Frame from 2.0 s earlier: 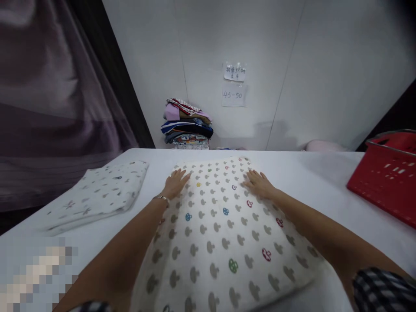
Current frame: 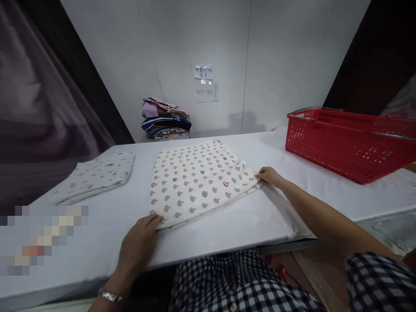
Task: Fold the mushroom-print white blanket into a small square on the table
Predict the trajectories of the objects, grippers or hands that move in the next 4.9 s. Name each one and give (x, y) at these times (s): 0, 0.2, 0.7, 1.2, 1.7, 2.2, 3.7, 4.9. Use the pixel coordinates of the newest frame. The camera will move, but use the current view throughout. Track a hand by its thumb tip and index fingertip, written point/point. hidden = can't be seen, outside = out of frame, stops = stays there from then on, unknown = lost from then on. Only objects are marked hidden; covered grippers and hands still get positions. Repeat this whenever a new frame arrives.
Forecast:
left hand: (153, 226)/(161, 217) (152, 230)/(160, 221) (147, 230)/(146, 222) (144, 240)/(152, 225) (179, 214)/(176, 201) (177, 216)/(175, 203) (160, 188)/(156, 184) (155, 219)/(150, 207)
right hand: (253, 174)/(258, 175) (258, 179)/(260, 179) (258, 178)/(262, 179) (267, 184)/(269, 183) (236, 182)/(235, 172) (240, 181)/(240, 172) (230, 155)/(232, 156) (250, 171)/(252, 171)

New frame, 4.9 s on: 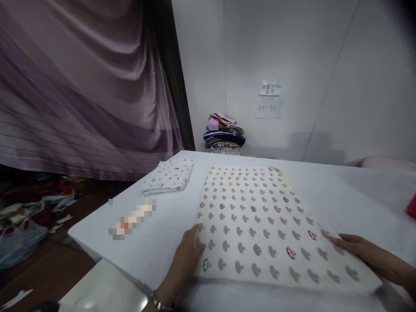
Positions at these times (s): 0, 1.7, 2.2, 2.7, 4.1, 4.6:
mushroom-print white blanket: (254, 210) (246, 230) (250, 214) (271, 216) (268, 208) (271, 220)
left hand: (200, 244)/(197, 225) outside (179, 294)/(189, 273) (211, 143)/(208, 140) (204, 234)/(208, 233) (207, 253)/(215, 236)
right hand: (331, 235)/(331, 232) (289, 203)/(286, 203) (323, 199)/(315, 191) unknown

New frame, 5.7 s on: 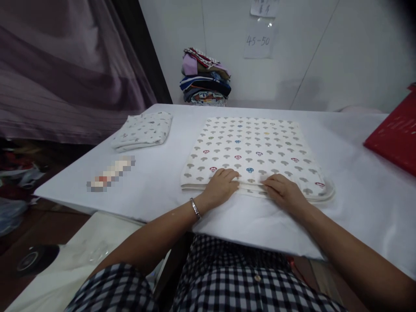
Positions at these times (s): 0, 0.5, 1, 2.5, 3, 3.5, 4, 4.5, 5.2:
left hand: (238, 186)/(236, 188) (239, 188)/(239, 190) (238, 188)/(239, 190) (233, 190)/(234, 193) (240, 194)/(237, 189) (235, 184)/(235, 185) (235, 185)/(234, 186) (233, 188)/(235, 188) (228, 194)/(233, 195)
right hand: (266, 186)/(260, 186) (264, 192)/(256, 190) (267, 190)/(259, 188) (266, 199)/(260, 197) (269, 193)/(261, 188) (267, 191)/(260, 188) (266, 190)/(259, 187) (266, 191)/(258, 189) (269, 196)/(262, 194)

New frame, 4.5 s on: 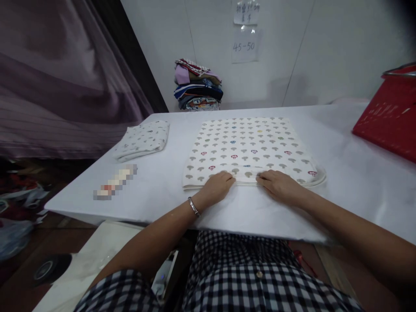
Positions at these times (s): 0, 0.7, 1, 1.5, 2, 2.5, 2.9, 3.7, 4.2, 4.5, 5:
left hand: (231, 184)/(233, 184) (227, 190)/(232, 191) (232, 188)/(237, 187) (234, 187)/(239, 188) (237, 191)/(242, 191) stops
right hand: (262, 183)/(254, 183) (265, 187)/(258, 187) (264, 189)/(258, 190) (316, 160)/(317, 166) (319, 169)/(321, 167) (317, 173)/(324, 163) (325, 176)/(319, 176) (315, 182)/(310, 186) (311, 190)/(316, 197) (310, 188)/(315, 196) (314, 190)/(316, 195)

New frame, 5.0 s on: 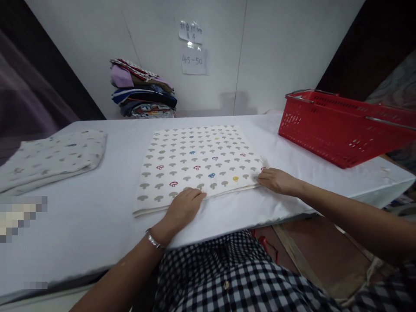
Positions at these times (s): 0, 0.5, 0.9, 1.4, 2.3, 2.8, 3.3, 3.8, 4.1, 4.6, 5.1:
left hand: (200, 199)/(205, 195) (200, 198)/(205, 196) (200, 198)/(205, 196) (200, 198)/(205, 196) (200, 199)/(206, 196) (201, 198)/(208, 197) (208, 203)/(208, 203) (203, 206)/(204, 205) (180, 210)/(182, 207) (139, 224)/(139, 221) (134, 226)/(136, 225)
right hand: (261, 183)/(263, 186) (260, 181)/(263, 184) (257, 176)/(256, 177) (261, 183)/(260, 184) (269, 184)/(262, 183) (270, 186)/(261, 183) unknown

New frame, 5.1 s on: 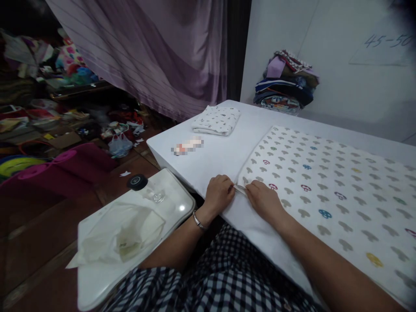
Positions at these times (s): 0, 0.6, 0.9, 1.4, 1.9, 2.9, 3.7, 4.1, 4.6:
left hand: (233, 188)/(234, 189) (233, 189)/(235, 187) (237, 187)/(235, 188) (246, 193)/(246, 195) (253, 195)/(249, 199) (250, 196)/(250, 198) (251, 195)/(252, 194) (248, 192)/(248, 193) (248, 198)/(245, 198)
right hand: (247, 190)/(247, 192) (244, 191)/(245, 193) (251, 193)/(246, 193) (269, 201)/(266, 207) (269, 199)/(264, 204) (266, 203)/(264, 207) (268, 206)/(265, 208) (270, 204)/(264, 205) (265, 207)/(264, 209)

